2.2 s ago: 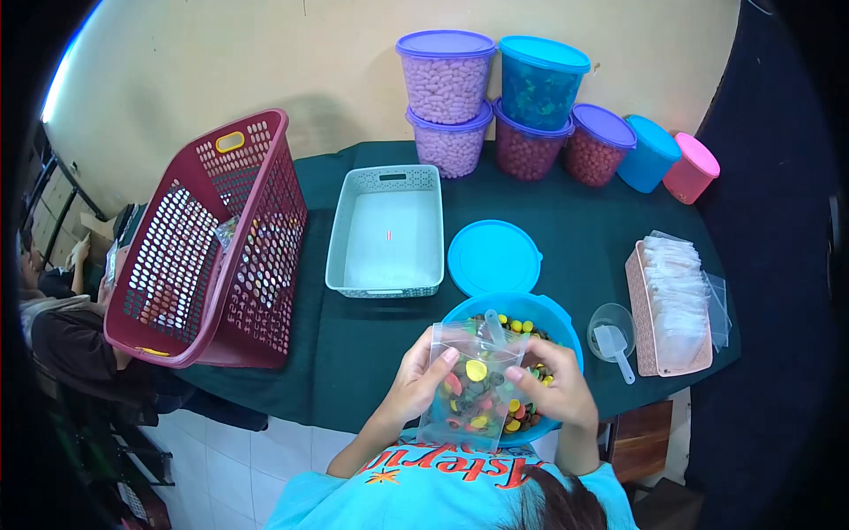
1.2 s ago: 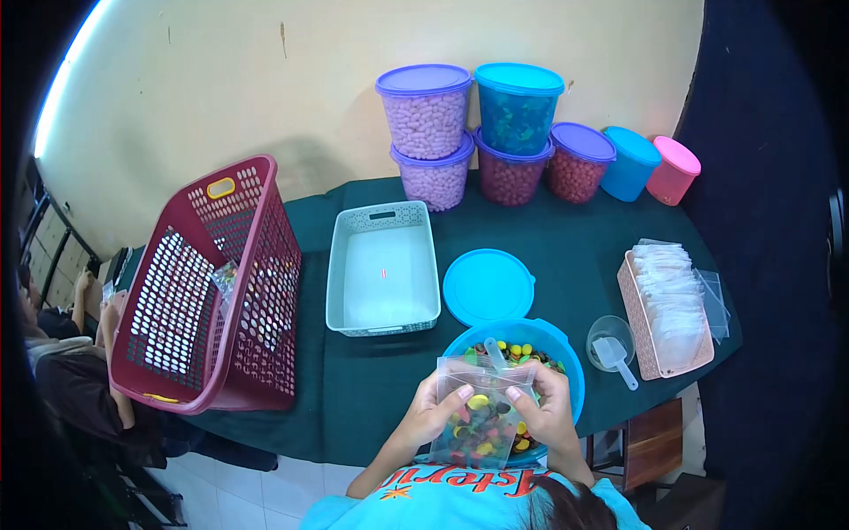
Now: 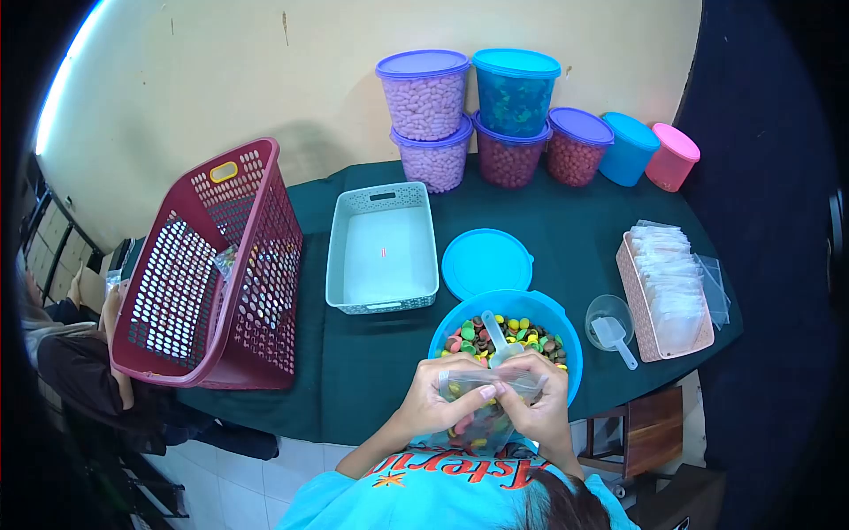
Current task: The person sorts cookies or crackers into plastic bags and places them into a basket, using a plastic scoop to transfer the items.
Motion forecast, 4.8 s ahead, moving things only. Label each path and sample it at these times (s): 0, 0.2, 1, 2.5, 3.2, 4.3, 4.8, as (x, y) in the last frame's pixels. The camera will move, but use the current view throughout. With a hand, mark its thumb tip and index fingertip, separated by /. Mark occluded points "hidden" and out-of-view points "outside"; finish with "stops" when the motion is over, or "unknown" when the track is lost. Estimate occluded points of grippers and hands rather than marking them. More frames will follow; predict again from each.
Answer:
clear zip bag of colorful cookies: (483, 411) (489, 411) (485, 404) (379, 308) (167, 311) hidden hidden
left hand: (488, 393)/(495, 379) (497, 392)/(504, 380) (458, 386)/(455, 378) (382, 350)/(385, 334) (201, 292)/(185, 295) (645, 355)/(645, 351) (607, 381)/(604, 367)
right hand: (495, 386)/(499, 373) (500, 384)/(503, 374) (515, 379)/(519, 378) (482, 389)/(476, 375) (462, 407)/(457, 395) (673, 323)/(679, 322) (663, 330)/(666, 327)

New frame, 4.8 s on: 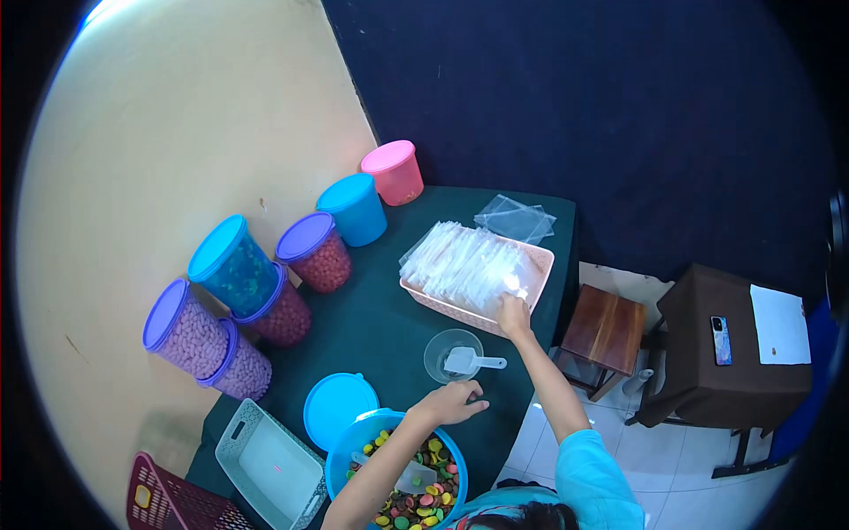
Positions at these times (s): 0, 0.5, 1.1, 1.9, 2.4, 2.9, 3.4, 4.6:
clear plastic zip bag: (511, 274) (407, 339) outside outside outside outside outside outside
left hand: (487, 405)/(477, 394) (377, 343)/(411, 331) outside/(274, 492) outside/(376, 522) outside/(362, 521) outside/(373, 529) outside outside/(360, 517)
right hand: (500, 306)/(501, 300) (462, 397)/(444, 385) (415, 524)/outside outside outside outside outside/(389, 529) outside/(389, 527)

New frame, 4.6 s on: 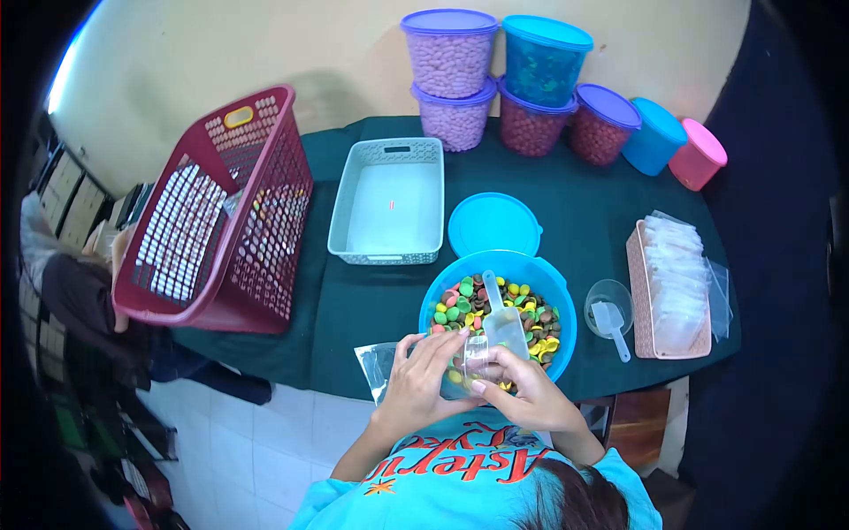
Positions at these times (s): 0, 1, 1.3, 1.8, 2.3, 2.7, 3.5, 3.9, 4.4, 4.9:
clear plastic zip bag: (427, 367) (415, 396) (407, 386) (413, 372) (406, 359) (408, 360) (442, 377) (451, 372) (426, 356) (427, 336)
large translucent plastic scoop: (501, 322) (507, 333) (527, 309) (498, 275) (472, 284) (503, 317) (498, 312) (482, 339) (546, 319) (531, 341)
left hand: (476, 399)/(467, 333) (436, 410)/(388, 357) (418, 391)/(386, 347) (413, 413)/(423, 334) (388, 398)/(424, 327) (395, 403)/(422, 331) (470, 406)/(424, 342) (484, 395)/(438, 328) (444, 394)/(419, 317) (427, 383)/(434, 303)
right hand: (477, 384)/(471, 366) (499, 315)/(498, 308) (540, 285)/(537, 279) (525, 284)/(519, 272) (494, 282)/(481, 266) (517, 307)/(510, 300) (508, 295)/(510, 299) (501, 340)/(499, 331) (556, 326)/(552, 309) (533, 368)/(532, 328)

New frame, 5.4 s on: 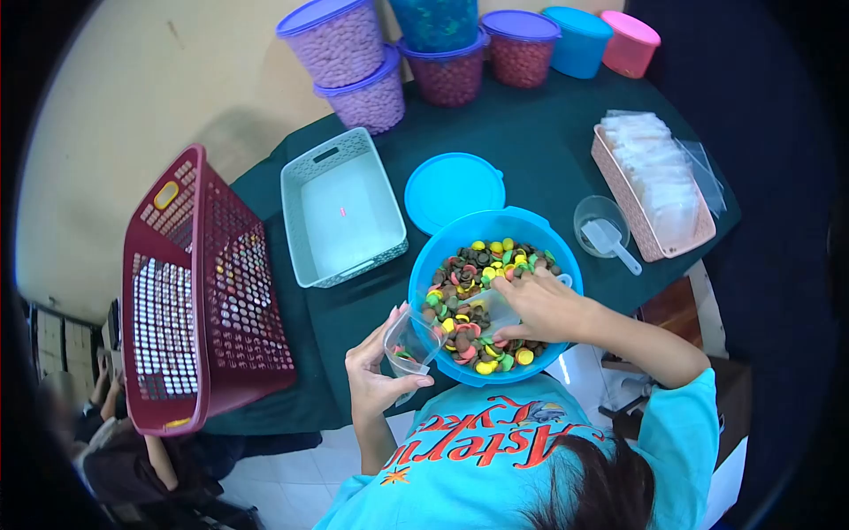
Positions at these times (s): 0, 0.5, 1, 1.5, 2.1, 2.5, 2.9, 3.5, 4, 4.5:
clear plastic zip bag: (410, 350) (412, 382) (435, 377) (435, 363) (410, 355) (413, 356) (426, 382) (430, 404) (436, 383) (451, 343)
large translucent plastic scoop: (494, 307) (465, 299) (461, 300) (470, 300) (468, 240) (463, 254) (467, 276) (495, 295) (499, 309) (509, 287)
left hand: (434, 382)/(394, 310) (452, 397)/(393, 348) (477, 388)/(409, 353) (472, 384)/(419, 335) (425, 380)/(411, 323) (430, 385)/(410, 323) (454, 405)/(414, 350) (467, 417)/(410, 383) (477, 405)/(417, 355) (487, 375)/(441, 306)
right hand: (501, 339)/(502, 287) (478, 325)/(462, 278) (496, 315)/(451, 268) (507, 297)/(455, 273) (500, 246)/(465, 233) (491, 242)/(455, 243) (496, 272)/(447, 270) (529, 297)/(478, 298) (537, 300)/(478, 297) (548, 304)/(503, 251)

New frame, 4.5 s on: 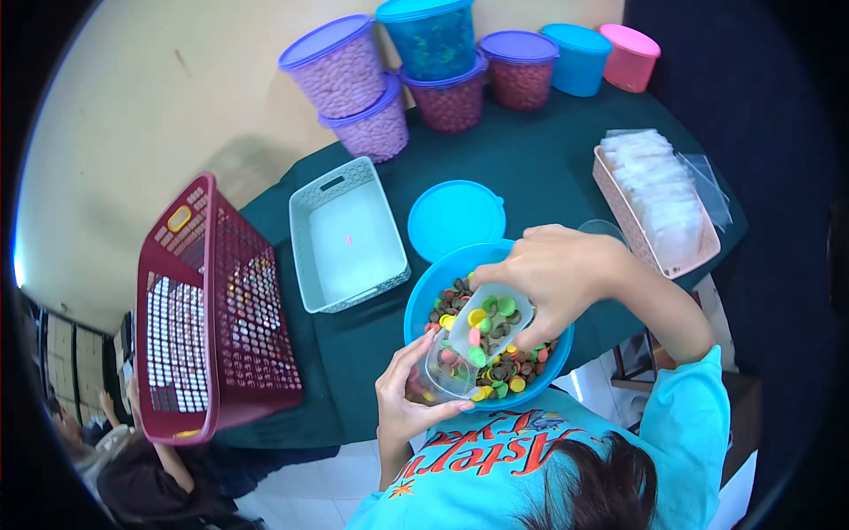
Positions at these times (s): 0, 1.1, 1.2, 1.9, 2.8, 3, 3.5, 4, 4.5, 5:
clear plastic zip bag: (439, 372) (426, 384) (421, 394) (418, 422) (441, 371) (443, 370) (441, 376) (428, 390) (400, 442) (441, 374)
large translucent plastic scoop: (492, 322) (551, 331) (543, 334) (512, 337) (493, 346) (487, 345) (486, 351) (517, 302) (478, 313) (497, 304)
left hand: (474, 403)/(431, 338) (463, 416)/(408, 358) (461, 421)/(400, 368) (467, 433)/(392, 397) (475, 408)/(438, 339) (474, 405)/(441, 331) (470, 415)/(434, 333) (450, 439)/(412, 359) (341, 494)/(358, 408) (452, 379)/(400, 340)
right hand: (529, 339)/(487, 288) (565, 349)/(544, 318) (551, 357)/(518, 319) (504, 378)/(476, 340) (509, 378)/(508, 316) (508, 373)/(501, 346) (520, 377)/(525, 317) (524, 349)/(526, 277) (471, 373)/(459, 340) (463, 369)/(457, 349)

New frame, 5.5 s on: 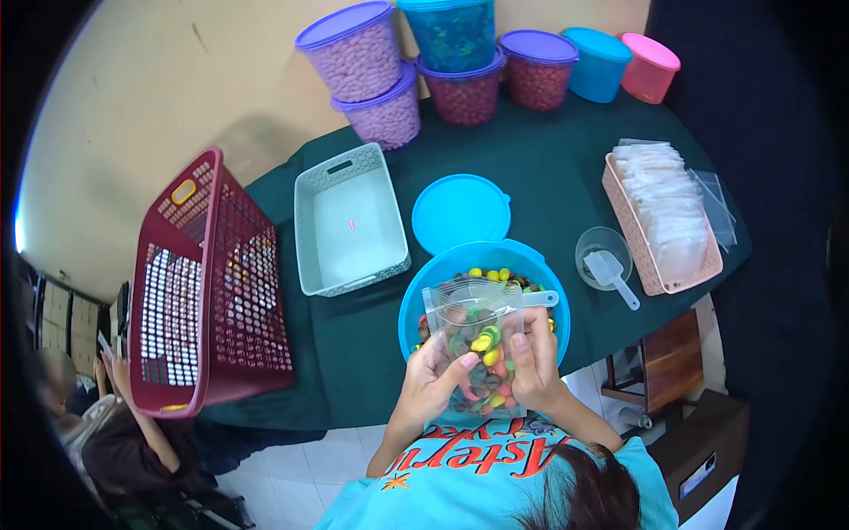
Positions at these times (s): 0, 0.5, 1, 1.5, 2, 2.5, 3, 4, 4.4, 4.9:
clear plastic zip bag: (475, 347) (498, 378) (483, 380) (461, 401) (469, 414) (467, 407) (444, 424) (458, 522) outside (243, 516)
left hand: (477, 359)/(462, 318) (500, 375)/(498, 333) (451, 360)/(450, 330) (417, 388)/(426, 386) (453, 401)/(449, 396) (452, 390)/(454, 384) (443, 412)/(445, 406) (443, 515)/(445, 512) (377, 529)/(377, 525) (237, 529)/(233, 524)
right hand: (513, 336)/(504, 327) (539, 350)/(532, 335) (516, 346)/(503, 334) (473, 354)/(465, 357) (464, 389)/(460, 387) (466, 383)/(472, 375) (456, 420)/(462, 412) (493, 513)/(498, 513) (432, 515)/(433, 516) (271, 529)/(260, 527)

